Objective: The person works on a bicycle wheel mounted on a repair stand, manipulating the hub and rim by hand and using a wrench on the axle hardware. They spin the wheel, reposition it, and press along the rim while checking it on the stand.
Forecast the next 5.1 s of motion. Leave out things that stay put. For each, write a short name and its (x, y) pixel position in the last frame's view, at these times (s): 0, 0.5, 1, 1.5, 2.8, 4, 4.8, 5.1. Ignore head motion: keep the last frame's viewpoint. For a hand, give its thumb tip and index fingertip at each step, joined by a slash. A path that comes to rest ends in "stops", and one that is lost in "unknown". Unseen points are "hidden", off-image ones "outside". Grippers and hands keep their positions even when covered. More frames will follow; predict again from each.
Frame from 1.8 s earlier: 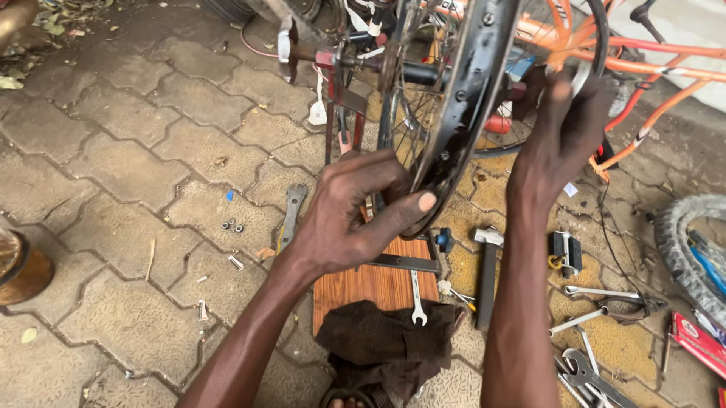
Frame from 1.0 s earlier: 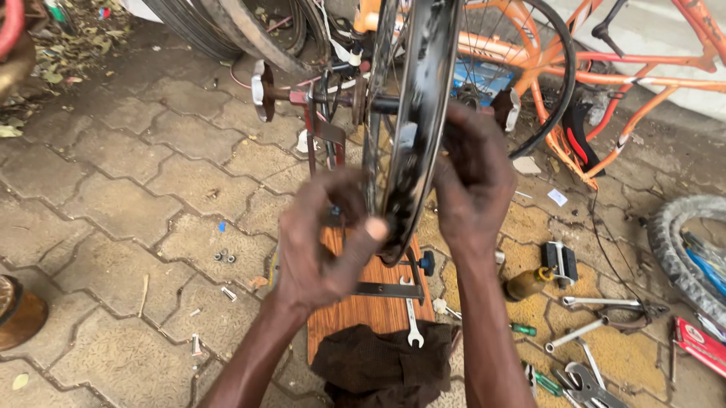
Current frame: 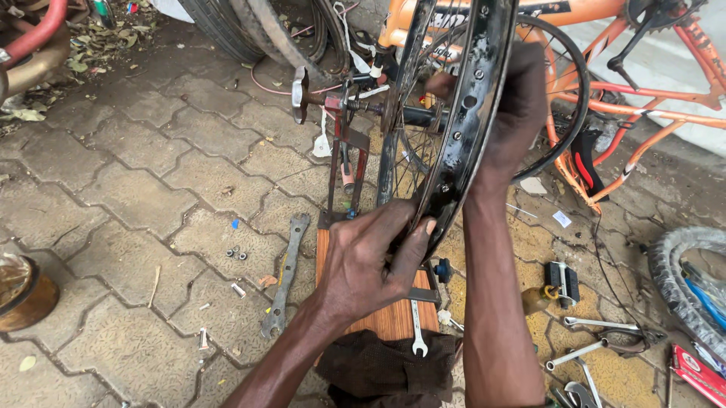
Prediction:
round silver spoke key: hidden hidden hidden hidden hidden hidden (517, 116) (549, 236)
left hand: (422, 224)/(417, 219) (431, 207)/(414, 157) (427, 210)/(429, 181) (437, 203)/(431, 202) (427, 209)/(407, 173) (466, 234)/(450, 176) (478, 246)/(472, 187) (350, 254)/(360, 233)
right hand: (463, 65)/(479, 68) (477, 112)/(490, 95) (457, 95)/(466, 72) (484, 83)/(486, 68) (446, 100)/(470, 95) (473, 130)/(498, 95) (546, 147)/(544, 144) (551, 262)/(549, 269)

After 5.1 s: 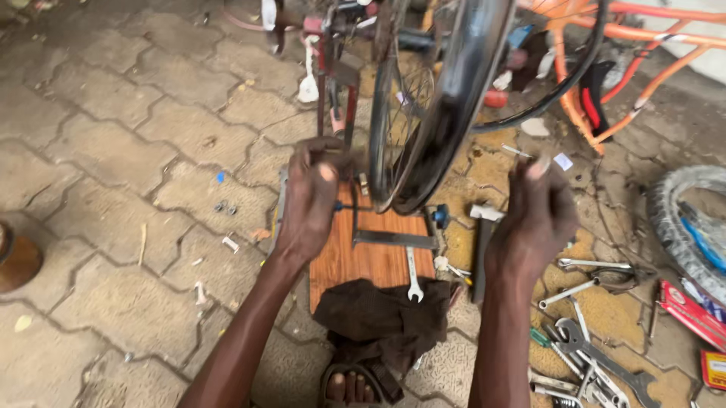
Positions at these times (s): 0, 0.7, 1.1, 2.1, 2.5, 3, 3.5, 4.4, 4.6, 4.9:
round silver spoke key: (540, 165) (438, 271) (427, 249) stops
dark brown rag: (383, 323) (383, 323) (384, 332) (378, 309) stops
star-shaped metal clamp knob: (273, 20) (273, 20) (273, 20) (273, 20) (269, 13) (296, 7) outside outside outside outside
star-shaped metal clamp knob: (533, 61) (533, 61) (533, 61) (533, 61) (536, 47) (539, 38) (549, 33) (560, 29) (555, 22) (552, 41)
left hand: (338, 166)/(349, 152) (366, 307)/(354, 279) (364, 332)/(366, 290) outside outside outside outside outside outside outside
right hand: (536, 175)/(534, 182) (417, 283)/(424, 283) (386, 341)/(404, 317) (631, 34)/(603, 61) outside outside outside outside outside outside

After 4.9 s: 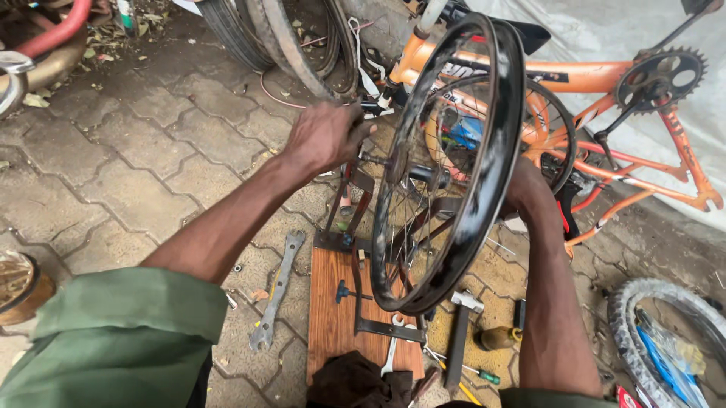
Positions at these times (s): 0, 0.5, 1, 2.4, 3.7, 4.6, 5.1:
star-shaped metal clamp knob: (340, 134) (334, 132) (324, 136) (329, 137) (338, 136) (329, 140) (330, 139)
star-shaped metal clamp knob: (514, 198) (510, 203) (509, 197) (500, 199) (497, 217) (504, 212) (505, 212)
left hand: (374, 123)/(351, 127) (362, 124)/(331, 137) (353, 123)/(330, 143) (354, 134)/(339, 148) (361, 143)/(344, 153) (354, 145)/(344, 151) (355, 146)/(343, 154)
right hand: (493, 183)/(500, 183) (487, 175)/(495, 189) (516, 150)/(502, 181) (503, 173)/(492, 196) (496, 228)/(512, 199) (527, 187)/(562, 167) (536, 184)/(580, 163)

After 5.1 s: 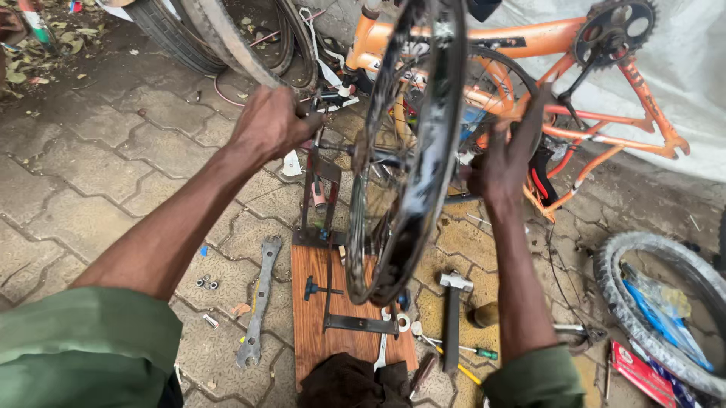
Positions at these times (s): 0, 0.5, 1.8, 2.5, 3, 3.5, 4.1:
black bicycle wheel with rusty hub: (403, 154) (413, 176) (330, 126) (234, 66) (238, 76) (215, 73) (217, 87)
black bicycle wheel: (467, 119) (467, 119) (467, 119) (467, 119) (467, 119) (467, 119) (403, 108)
left hand: (305, 118)/(295, 129) (309, 115)/(294, 130) (260, 100)/(251, 105) (239, 86)/(242, 91) (243, 88)/(242, 88) (238, 81)/(239, 86) (267, 89)/(261, 103)
right hand: (505, 130)/(549, 101) (515, 140)/(530, 109) (306, 73)/(329, 57) outside outside (185, 20)/outside (430, 39)/(441, 44)

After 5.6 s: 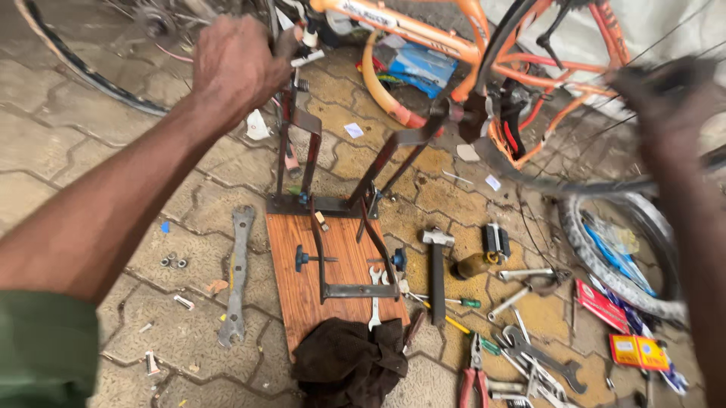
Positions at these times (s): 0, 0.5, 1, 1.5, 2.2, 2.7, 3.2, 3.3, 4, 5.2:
black bicycle wheel: (635, 82) outside outside (484, 55) (428, 81) (422, 83) (418, 84) (416, 84) (402, 91) (404, 87)
star-shaped metal clamp knob: hidden hidden hidden (260, 104) (263, 77) (260, 79) (268, 83) (267, 82) (275, 81) (281, 81)
left hand: (297, 34)/(257, 72) (309, 35)/(271, 65) outside (676, 365)/(687, 277) (264, 48)/(254, 48) (220, 29)/(244, 68) (240, 56)/(235, 49) (244, 48)/(241, 49) (231, 47)/(232, 40) (199, 48)/(231, 92)
right hand: (605, 86)/(651, 84) outside outside (519, 97)/(506, 34) (418, 98)/(418, 89) (409, 80)/(411, 80) (412, 82)/(414, 84) (414, 82)/(415, 83) (401, 76)/(411, 80) (403, 79)/(411, 80)

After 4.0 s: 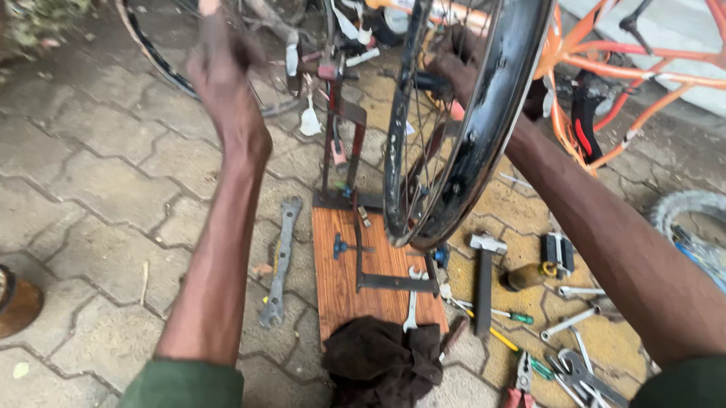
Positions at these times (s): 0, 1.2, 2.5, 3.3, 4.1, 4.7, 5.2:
black bicycle wheel: (451, 85) (448, 81) (451, 85) (444, 82) (449, 85) (449, 84) (412, 99)
star-shaped metal clamp knob: (294, 62) (299, 62) (303, 63) (304, 70) (315, 57) stops
star-shaped metal clamp knob: (537, 100) (537, 100) (537, 100) (537, 100) (537, 100) (537, 100) (543, 130)
left hand: (248, 26)/(255, 23) (216, 28)/(253, 75) (279, 32)/(287, 60) (308, 53)/(311, 30) (436, 39)/(425, 43) (423, 41)/(413, 60) (423, 69)/(414, 64)
right hand: (431, 57)/(443, 61) (434, 61)/(443, 63) (437, 63)/(440, 59) (421, 66)/(436, 63) (423, 83)/(430, 51) (506, 85)/(516, 50) (527, 143)/(539, 102)

